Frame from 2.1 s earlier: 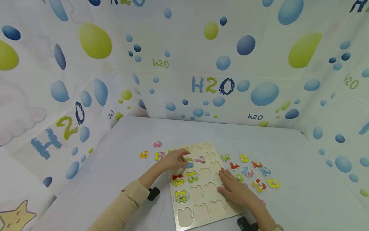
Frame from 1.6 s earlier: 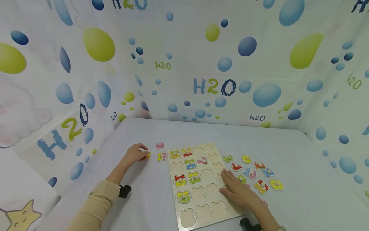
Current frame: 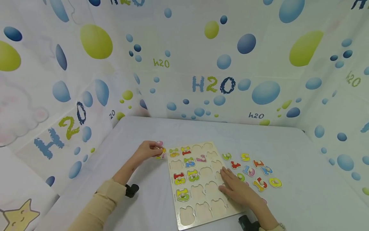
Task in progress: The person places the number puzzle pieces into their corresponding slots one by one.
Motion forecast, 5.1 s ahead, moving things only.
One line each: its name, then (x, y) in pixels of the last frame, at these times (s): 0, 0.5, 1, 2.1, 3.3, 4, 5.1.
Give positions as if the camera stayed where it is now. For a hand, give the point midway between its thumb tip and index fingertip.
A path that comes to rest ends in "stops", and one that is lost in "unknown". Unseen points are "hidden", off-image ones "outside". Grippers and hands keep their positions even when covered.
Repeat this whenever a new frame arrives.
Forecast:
yellow and orange number 9 piece: (163, 151) (191, 144) (198, 148) stops
yellow and pink number 17 piece: (161, 156) (161, 156) (161, 156) (161, 155) (173, 161) (178, 164) (177, 165)
left hand: (158, 150) (187, 144) (194, 147) (161, 150) (171, 161) (176, 165) (175, 164)

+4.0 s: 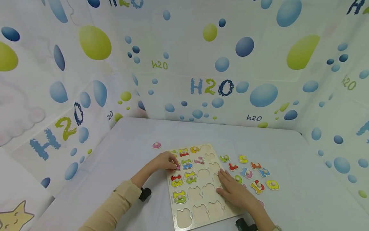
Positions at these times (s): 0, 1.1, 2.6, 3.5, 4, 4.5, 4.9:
round pink number piece: (157, 145) (157, 145) (157, 145) (157, 146) (159, 145) (177, 138) (204, 143)
left hand: (174, 167) (173, 166) (171, 164) (153, 144) (154, 144) (174, 137) (200, 142)

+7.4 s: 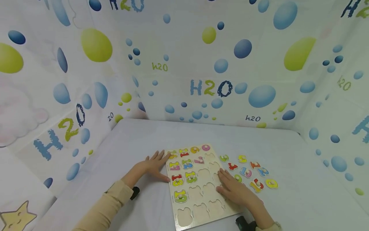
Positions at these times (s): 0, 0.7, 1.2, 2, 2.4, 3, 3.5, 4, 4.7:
green number 3 piece: (224, 158) (224, 158) (224, 158) (222, 152) (209, 156) (207, 164) (213, 166) (218, 174) (218, 176)
right hand: (212, 180) (226, 151) (221, 155) (217, 152) (206, 153) (204, 164) (210, 165) (215, 174) (215, 175)

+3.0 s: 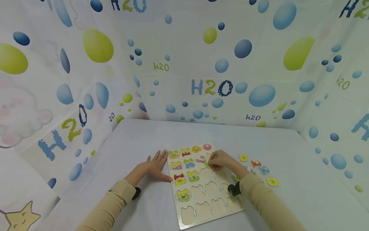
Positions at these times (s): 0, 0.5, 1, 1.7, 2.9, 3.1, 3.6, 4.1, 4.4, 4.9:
green number 3 piece: (208, 163) (215, 165) (220, 173) stops
green number 6 piece: (238, 177) (238, 177) (238, 177) (238, 177) (238, 177) (237, 167) (210, 179) (210, 187) stops
right hand: (206, 163) (212, 164) (216, 172) (216, 174) (232, 176) (232, 168) (207, 179) (206, 186) (205, 186) (241, 182)

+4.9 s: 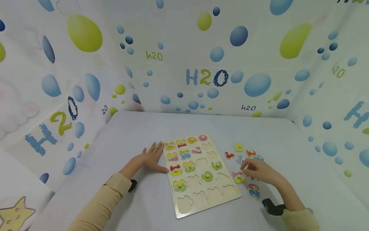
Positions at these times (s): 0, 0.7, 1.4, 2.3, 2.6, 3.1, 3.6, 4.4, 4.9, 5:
blue and pink number 20 piece: (254, 191) (253, 190) (240, 183) (184, 198) (185, 200) (185, 202) stops
right hand: (236, 172) (247, 190) (237, 184) (181, 196) (181, 197) (181, 203) (178, 205) (189, 189) (234, 167) (235, 168)

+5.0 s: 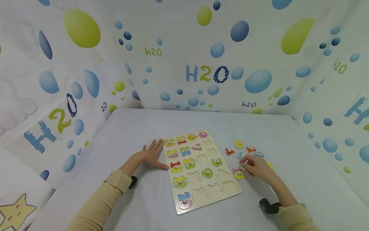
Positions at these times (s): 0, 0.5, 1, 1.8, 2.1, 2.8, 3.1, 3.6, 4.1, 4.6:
pink and yellow two-digit piece: (239, 173) (238, 174) (237, 174) (223, 170) (208, 178) (193, 179) stops
right hand: (235, 165) (233, 174) (233, 173) (219, 171) (204, 179) (189, 179) (189, 179) (212, 162) (249, 164) (247, 170)

